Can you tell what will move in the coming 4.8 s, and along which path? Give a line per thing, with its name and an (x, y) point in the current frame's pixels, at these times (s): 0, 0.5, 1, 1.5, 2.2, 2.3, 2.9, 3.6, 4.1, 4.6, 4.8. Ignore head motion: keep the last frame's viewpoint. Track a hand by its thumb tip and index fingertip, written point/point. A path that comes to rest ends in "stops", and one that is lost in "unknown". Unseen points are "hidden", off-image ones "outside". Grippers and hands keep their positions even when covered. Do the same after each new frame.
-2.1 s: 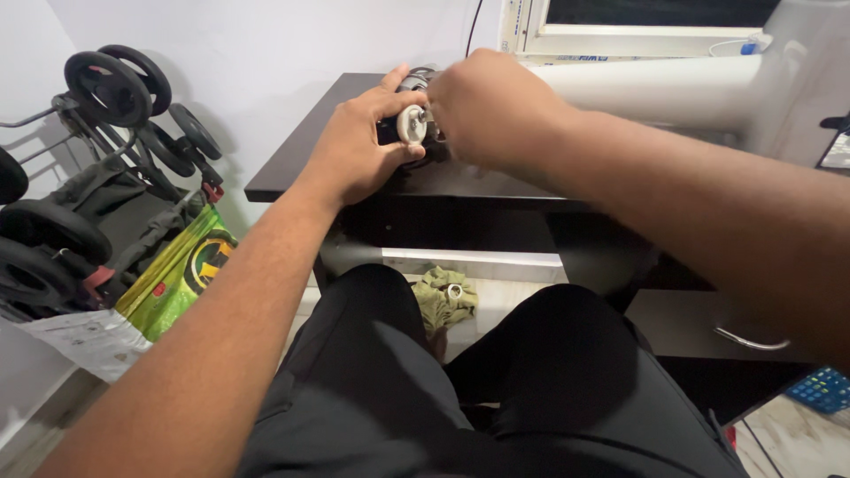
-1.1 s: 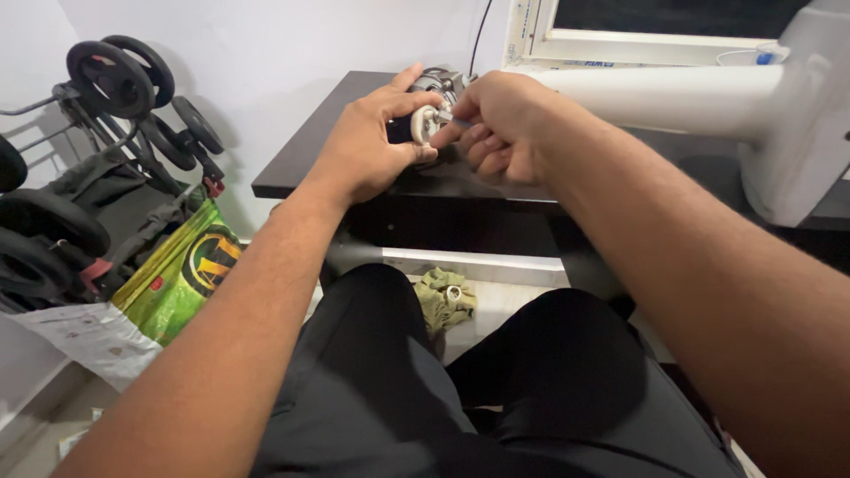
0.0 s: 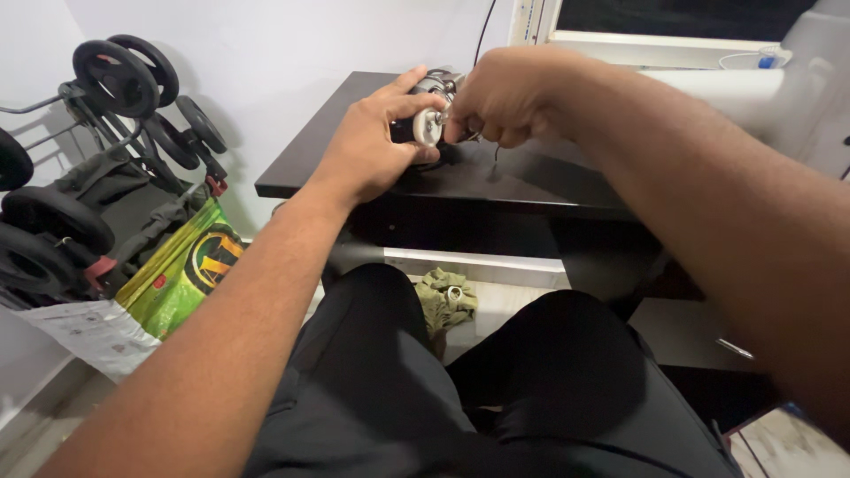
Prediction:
right hand: (486, 131)/(464, 138) (457, 97)/(456, 125) (455, 117)/(455, 128) (459, 113)/(454, 132) (456, 112)/(453, 128) (456, 110)/(452, 128) (454, 128)/(440, 135) (466, 108)/(466, 139) (454, 126)/(462, 129) stops

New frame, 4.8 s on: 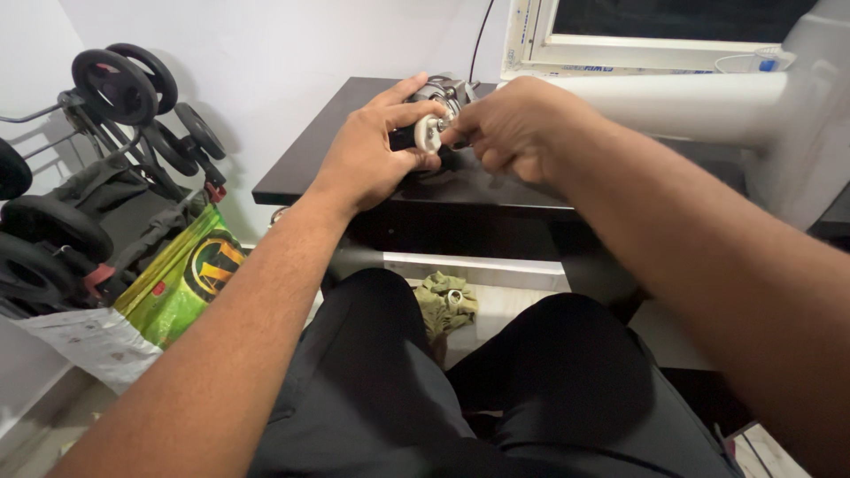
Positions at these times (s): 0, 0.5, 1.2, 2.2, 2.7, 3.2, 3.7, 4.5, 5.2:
right hand: (450, 130)/(458, 136) (466, 144)/(454, 148) (450, 130)/(463, 139) (467, 136)/(452, 152) (467, 122)/(458, 142) (467, 125)/(457, 134) (466, 123)/(459, 139) (469, 109)/(461, 140) (458, 124)/(458, 140)

